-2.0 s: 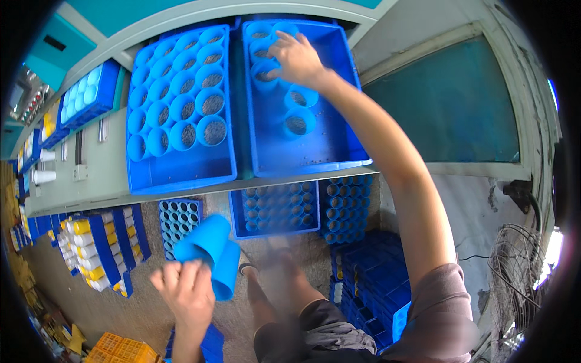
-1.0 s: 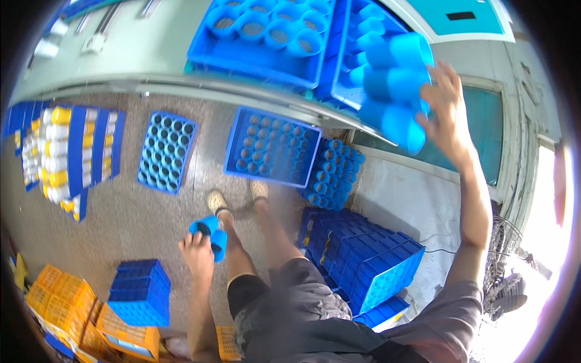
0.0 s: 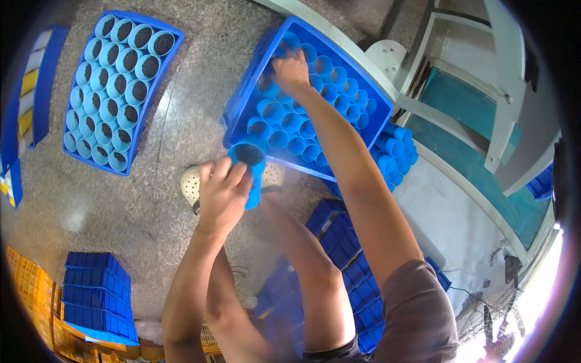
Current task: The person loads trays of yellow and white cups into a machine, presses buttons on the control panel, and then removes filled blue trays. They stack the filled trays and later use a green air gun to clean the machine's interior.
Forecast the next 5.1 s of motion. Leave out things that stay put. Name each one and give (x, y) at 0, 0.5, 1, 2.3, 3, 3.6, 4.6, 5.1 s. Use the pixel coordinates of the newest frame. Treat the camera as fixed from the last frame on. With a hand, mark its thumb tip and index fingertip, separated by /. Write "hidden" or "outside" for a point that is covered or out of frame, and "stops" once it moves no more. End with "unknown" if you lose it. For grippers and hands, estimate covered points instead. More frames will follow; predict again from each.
small bunch of blue cups: (247, 168) (258, 118) (255, 110) hidden hidden hidden hidden hidden
stack of blue cups: hidden hidden hidden (464, 352) (292, 267) (257, 118) (249, 124) hidden
bunch of stacked blue cups: hidden hidden hidden hidden hidden (295, 67) (278, 61) hidden
left hand: (247, 182)/(246, 176) (250, 131)/(249, 130) (261, 141)/(261, 139) outside (286, 270)/(279, 264) (247, 136)/(245, 133) (260, 150)/(261, 137) unknown
right hand: (275, 75)/(275, 69) (267, 133)/(270, 125) (285, 163)/(287, 143) unknown

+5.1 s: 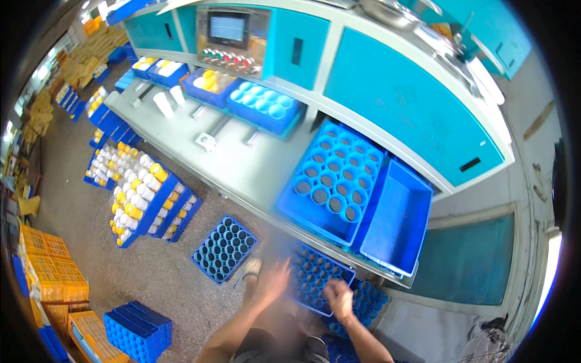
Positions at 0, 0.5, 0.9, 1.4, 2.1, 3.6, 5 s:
large bunch of blue cups: (330, 189) (339, 188) (341, 196) (345, 202) (306, 308) (289, 287) hidden
left hand: (289, 271)/(286, 259) (330, 192)/(338, 176) (334, 189)/(339, 180) (333, 206)/(343, 189) (295, 309)/(307, 299) (283, 285)/(281, 281) (287, 270)/(290, 266)
right hand: (328, 292)/(329, 286) (347, 211)/(363, 185) (347, 216)/(356, 190) (356, 238)/(368, 209) (310, 318)/(318, 309) (296, 302)/(297, 302) (320, 340)/(320, 338)

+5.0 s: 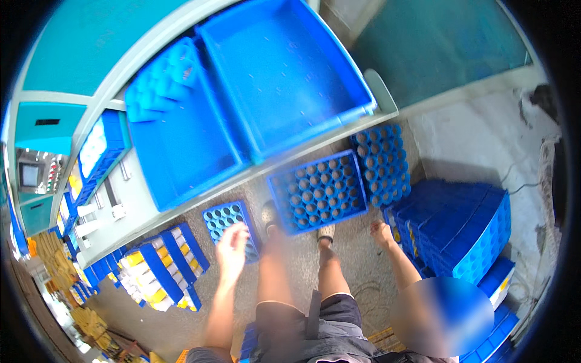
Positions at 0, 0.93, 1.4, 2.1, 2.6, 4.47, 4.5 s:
small bunch of blue cups: (145, 98) (134, 126) (249, 256) (291, 181) (291, 180) hidden hidden
small bunch of blue cups: (180, 68) (166, 87) (329, 235) (321, 171) (318, 172) hidden hidden
left hand: (244, 235)/(243, 228) (140, 134)/(139, 125) (248, 268)/(249, 258) (289, 186)/(285, 181) (289, 183)/(285, 178) (228, 190)/(229, 187) (229, 191)/(230, 187)
right hand: (373, 229)/(373, 227) (182, 101)/(176, 96) (336, 248)/(329, 241) (319, 178)/(316, 178) (321, 186)/(318, 174) (200, 70)/(206, 71) (201, 68)/(207, 71)

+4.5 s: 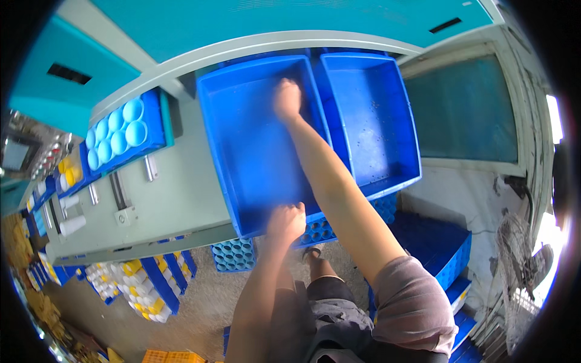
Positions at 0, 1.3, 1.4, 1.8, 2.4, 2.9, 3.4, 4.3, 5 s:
blue plastic tray: (370, 123) (368, 125) (380, 127) (413, 193) (346, 230) (422, 227) (400, 194) (385, 141) (385, 141)
blue plastic tray: (263, 143) (261, 141) (259, 139) (266, 138) (231, 136) (264, 140) (267, 142) (276, 182) (275, 180)
left hand: (297, 217)/(295, 213) (285, 217)/(281, 207) (285, 217)/(281, 206) (303, 215)/(296, 201) (341, 200)/(348, 198) (344, 190)/(350, 188) (294, 222)/(302, 199) (304, 255)/(302, 240) (252, 220)/(240, 213)
right hand: (280, 83)/(281, 86) (395, 183)/(387, 185) (407, 178)/(402, 184) (442, 242)/(440, 244) (322, 321)/(329, 321) (356, 313)/(362, 319) (413, 243)/(411, 246) (293, 151)/(295, 147) (289, 127)/(294, 125)

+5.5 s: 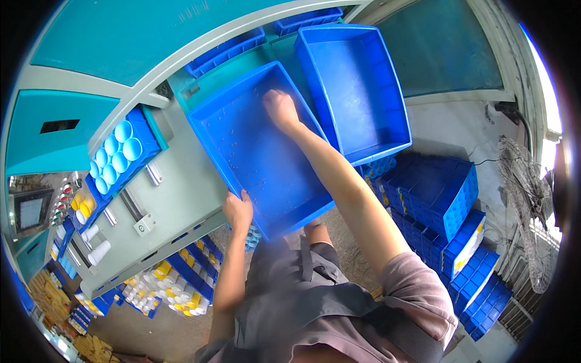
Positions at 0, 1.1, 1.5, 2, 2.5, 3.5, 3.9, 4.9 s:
blue plastic tray: (354, 93) (354, 93) (354, 93) (354, 93) (354, 93) (340, 84) (347, 87) (274, 178)
blue plastic tray: (263, 150) (283, 145) (323, 137) (346, 157) (349, 266) (424, 201) (422, 210) (399, 210)
left hand: (243, 191)/(237, 191) (248, 189)/(247, 187) (298, 189)/(298, 178) (210, 155)/(233, 144) (251, 98)/(267, 90) (282, 25)/(273, 20) (329, 131)/(299, 124) (239, 221)/(224, 214)
right hand: (265, 101)/(266, 99) (382, 274)/(385, 261) (383, 208)/(411, 161) (404, 261)/(466, 213) (399, 297)/(417, 315) (441, 281)/(437, 270) (433, 283)/(429, 270) (413, 259)/(415, 251)

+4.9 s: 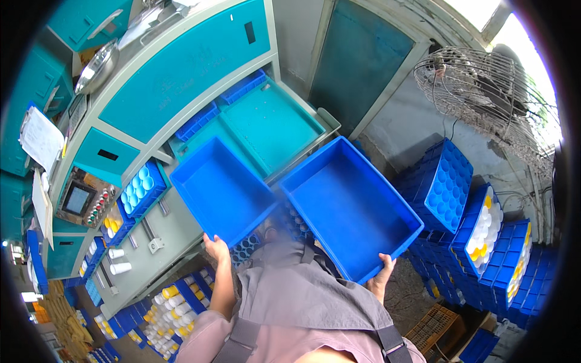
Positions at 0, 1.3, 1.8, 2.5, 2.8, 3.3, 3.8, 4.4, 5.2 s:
blue plastic tray: (222, 192) (330, 220) (448, 343) (490, 353) (492, 352) (493, 354) hidden hidden hidden
blue plastic tray: (352, 209) (381, 308) outside outside outside hidden hidden hidden hidden
left hand: (215, 237)/(204, 231) (310, 210)/(307, 191) (412, 325)/(419, 317) (477, 343)/(479, 345) (487, 349)/(488, 350) (385, 323)/(380, 316) (310, 319)/(307, 319) (240, 253)/(236, 254) (198, 200)/(196, 208)
right hand: (382, 254)/(387, 247) (359, 334)/(356, 336) outside outside outside (426, 355)/(426, 351) (422, 299)/(421, 292) (327, 173)/(327, 168) (304, 115)/(313, 116)

